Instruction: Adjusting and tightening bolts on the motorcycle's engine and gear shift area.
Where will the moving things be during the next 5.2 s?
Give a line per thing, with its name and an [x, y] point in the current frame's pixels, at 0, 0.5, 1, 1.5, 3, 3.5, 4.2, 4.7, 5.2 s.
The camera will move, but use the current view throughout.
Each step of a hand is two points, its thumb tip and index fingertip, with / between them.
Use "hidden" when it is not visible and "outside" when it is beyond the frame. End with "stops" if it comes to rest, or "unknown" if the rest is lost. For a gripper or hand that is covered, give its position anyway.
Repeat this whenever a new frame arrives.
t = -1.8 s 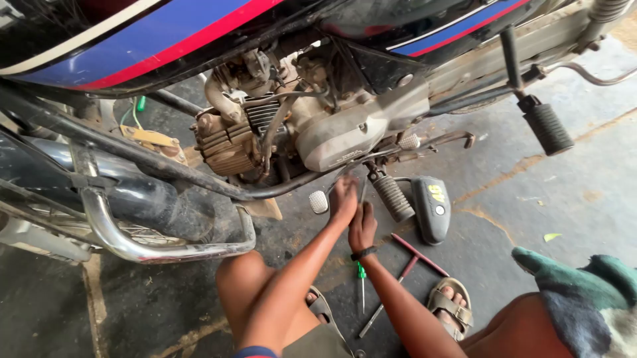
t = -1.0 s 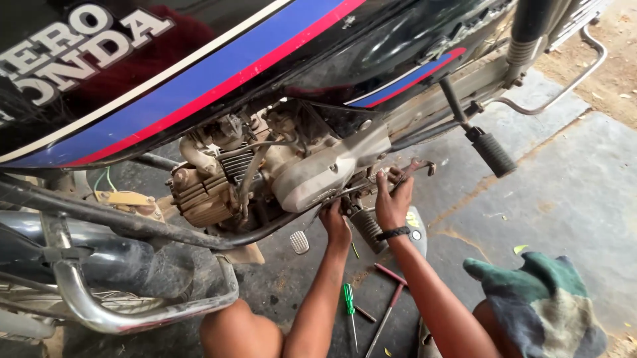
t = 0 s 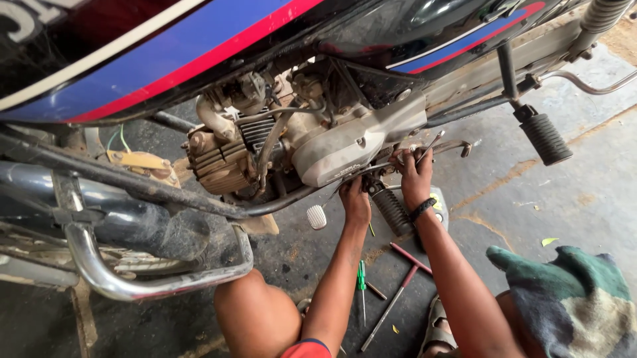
silver open-end wrench: [428, 150] [432, 149] [428, 139] [431, 144] [431, 148] [427, 195] [383, 226] [385, 237] [387, 249]
left hand: [359, 175]/[362, 172] [302, 218]/[307, 206] [293, 205]/[307, 222] [291, 201]/[305, 219] [347, 196]/[342, 197] [348, 211]/[345, 200] [345, 201]/[343, 201] [352, 180]/[355, 184] [348, 183]/[348, 182]
right hand: [406, 151]/[410, 148] [409, 151]/[413, 150] [406, 139]/[406, 142] [408, 142]/[414, 147] [404, 144]/[412, 141] [421, 189]/[418, 192] [372, 225]/[380, 219] [356, 190]/[359, 183] [397, 174]/[396, 169]

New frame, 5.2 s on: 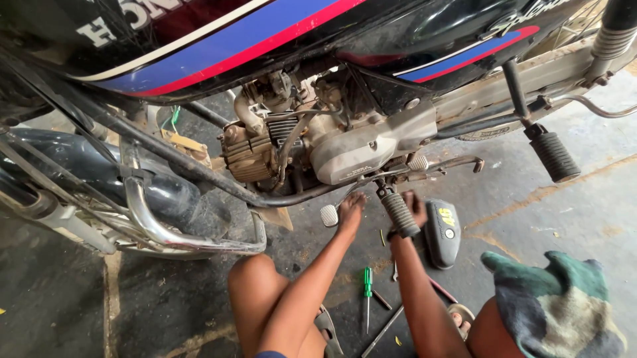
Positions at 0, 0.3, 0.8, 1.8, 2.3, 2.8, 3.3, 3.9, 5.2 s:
left hand: [364, 196]/[364, 195] [369, 191]/[368, 186] [373, 185]/[375, 184] [367, 185]/[368, 187] [370, 188]/[367, 181] [372, 187]/[368, 179] [372, 188]/[355, 175] [373, 187]/[355, 175] [375, 187]/[367, 178]
right hand: [414, 194]/[413, 189] [415, 177]/[414, 174] [394, 174]/[393, 166] [399, 191]/[399, 179] [379, 198]/[380, 175] [385, 187]/[378, 190] [380, 201]/[378, 182] [378, 201]/[378, 183] [377, 202]/[380, 187]

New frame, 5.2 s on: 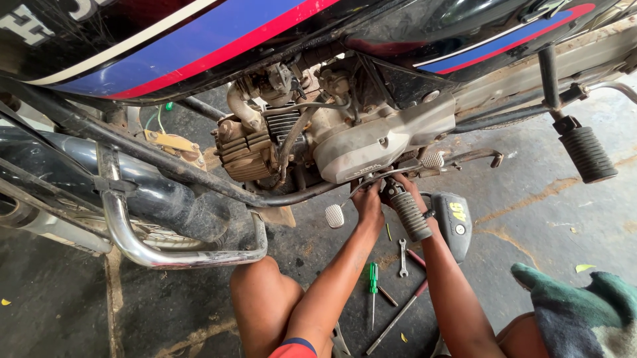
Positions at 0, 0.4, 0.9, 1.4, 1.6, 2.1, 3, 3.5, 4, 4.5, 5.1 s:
left hand: [381, 179]/[373, 169] [382, 180]/[365, 168] [383, 179]/[366, 168] [382, 181]/[363, 170] [385, 181]/[363, 169] [377, 175]/[376, 170] [382, 183]/[390, 174] [383, 181]/[379, 177] [384, 182]/[382, 181] [386, 182]/[382, 177] [383, 182]/[378, 177]
right hand: [384, 194]/[386, 178] [383, 195]/[386, 177] [381, 195]/[387, 170] [384, 191]/[386, 173] [385, 194]/[389, 168] [445, 188]/[453, 185] [354, 250]/[373, 242] [337, 266]/[349, 259] [336, 266]/[346, 260] [340, 272]/[349, 264] [340, 270]/[349, 261]

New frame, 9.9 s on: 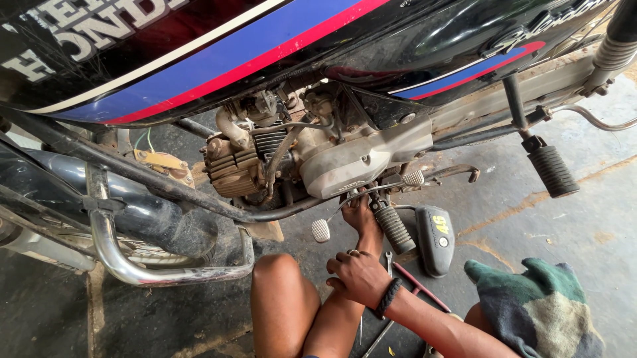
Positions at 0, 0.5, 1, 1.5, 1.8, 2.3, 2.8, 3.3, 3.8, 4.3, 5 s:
left hand: [367, 192]/[356, 186] [368, 193]/[360, 188] [366, 194]/[352, 186] [364, 190]/[354, 188] [364, 191]/[356, 190] [376, 196]/[354, 192] [349, 211]/[342, 194] [351, 205]/[343, 188] [354, 212]/[349, 195] [353, 228]/[342, 191] [354, 226]/[337, 190]
right hand: [331, 283]/[335, 272] [331, 284]/[336, 272] [332, 283]/[336, 271] [336, 281]/[344, 271] [373, 320]/[380, 300] [379, 301]/[389, 283] [398, 296]/[407, 286] [378, 287]/[390, 285] [379, 273]/[389, 273] [386, 276]/[392, 276] [357, 212]/[357, 201]

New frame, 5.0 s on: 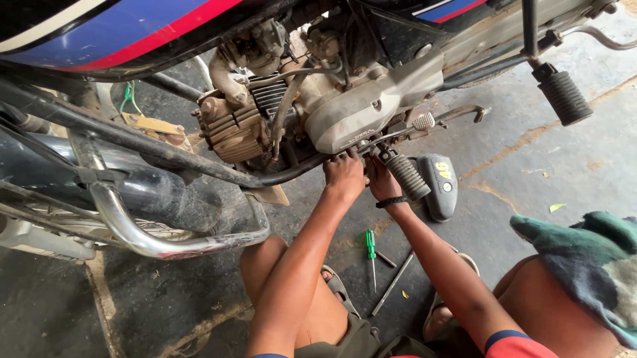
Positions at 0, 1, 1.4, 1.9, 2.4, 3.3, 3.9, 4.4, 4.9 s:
left hand: [369, 182]/[348, 147] [370, 171]/[357, 168] [373, 170]/[353, 149] [374, 172]/[356, 152] [376, 172]/[355, 150] [373, 169]/[355, 152] stops
right hand: [369, 168]/[368, 157] [367, 160]/[366, 147] [376, 162]/[377, 158] [378, 163]/[376, 158] [367, 165]/[370, 152] [378, 145]/[376, 153] [376, 145]/[370, 148] [373, 163]/[368, 159] [381, 160]/[373, 171]

